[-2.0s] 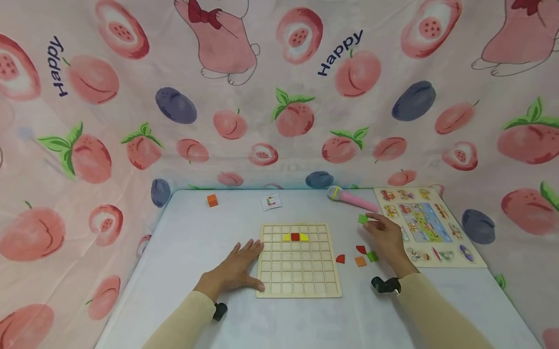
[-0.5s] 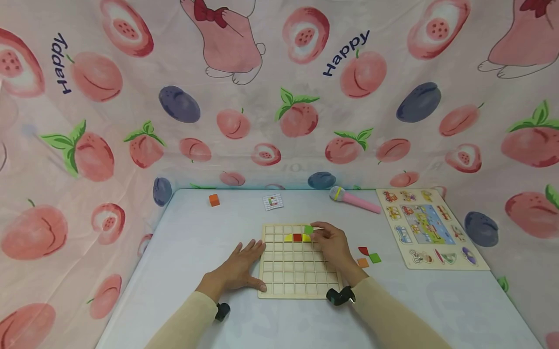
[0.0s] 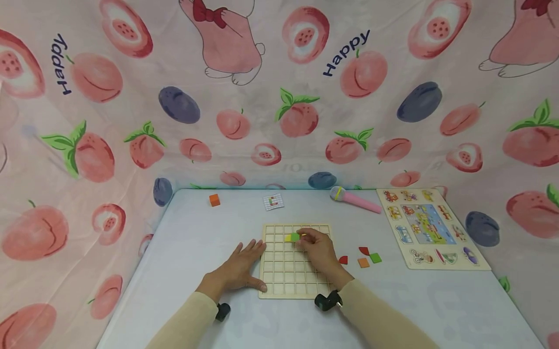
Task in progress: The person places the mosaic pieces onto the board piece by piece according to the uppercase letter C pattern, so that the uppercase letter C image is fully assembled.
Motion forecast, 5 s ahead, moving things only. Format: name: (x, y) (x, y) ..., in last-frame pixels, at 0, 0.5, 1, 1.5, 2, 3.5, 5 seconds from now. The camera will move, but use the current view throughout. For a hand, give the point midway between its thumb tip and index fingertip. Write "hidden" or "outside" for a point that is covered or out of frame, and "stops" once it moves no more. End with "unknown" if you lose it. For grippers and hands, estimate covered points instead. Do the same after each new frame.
green square mosaic tile: (295, 237) (291, 242) (289, 245) stops
right hand: (298, 237) (294, 241) (292, 245) (292, 246) (291, 246) (351, 238) (378, 249)

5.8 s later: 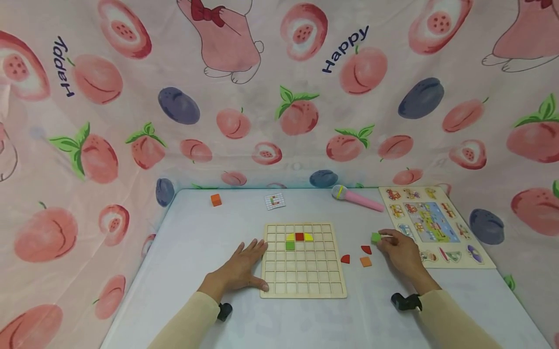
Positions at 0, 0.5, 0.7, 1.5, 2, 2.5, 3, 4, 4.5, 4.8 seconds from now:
green square mosaic tile: (376, 238) (370, 234) (367, 233) (353, 230) (339, 231) (319, 235) (297, 245) (291, 256) stops
right hand: (381, 238) (374, 234) (371, 233) (357, 228) (344, 230) (324, 233) (300, 246) (295, 256) stops

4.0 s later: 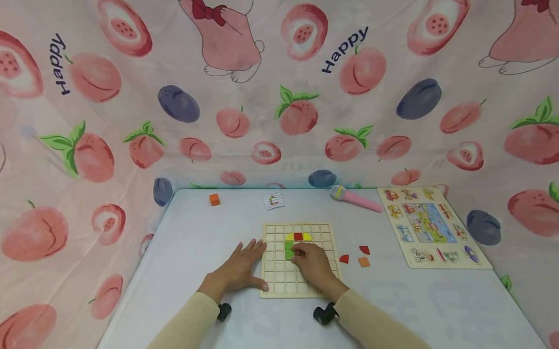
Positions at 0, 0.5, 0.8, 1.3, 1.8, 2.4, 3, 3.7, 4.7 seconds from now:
right hand: (293, 255) (293, 255) (293, 255) (293, 253) (297, 249) (317, 239) (345, 238) (366, 242) (367, 249)

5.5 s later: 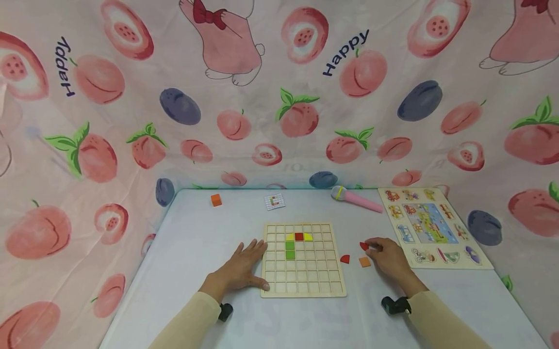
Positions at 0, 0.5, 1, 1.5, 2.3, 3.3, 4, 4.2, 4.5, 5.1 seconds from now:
red quarter-circle mosaic tile: (364, 246) (366, 242) (366, 242) (366, 242) (367, 242) (348, 234) (313, 242) (304, 247) (296, 254) (292, 263)
right hand: (368, 247) (370, 243) (370, 243) (370, 243) (370, 242) (352, 235) (315, 242) (306, 248) (298, 255) (295, 265)

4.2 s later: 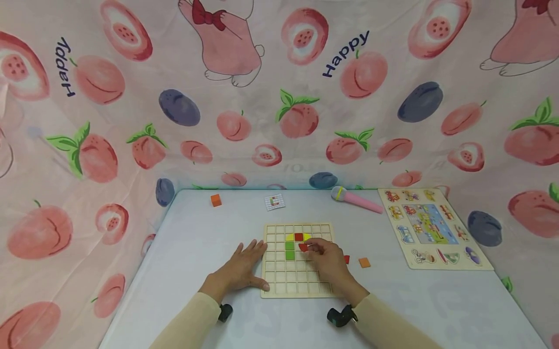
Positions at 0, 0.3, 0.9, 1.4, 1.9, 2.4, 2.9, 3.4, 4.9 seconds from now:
red quarter-circle mosaic tile: (304, 247) (295, 254) (292, 264) stops
right hand: (306, 248) (297, 255) (295, 265) (295, 266) (295, 265) (296, 262) (321, 251) (357, 257) (365, 254)

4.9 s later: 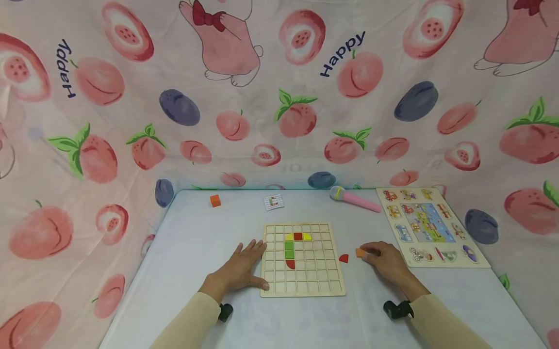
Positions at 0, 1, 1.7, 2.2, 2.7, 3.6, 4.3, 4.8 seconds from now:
orange square mosaic tile: (361, 252) (356, 240) (341, 238) (330, 240) (317, 245) (302, 259) (300, 263) (300, 264)
right hand: (363, 252) (362, 240) (345, 238) (334, 240) (320, 246) (304, 259) (304, 264) (303, 264)

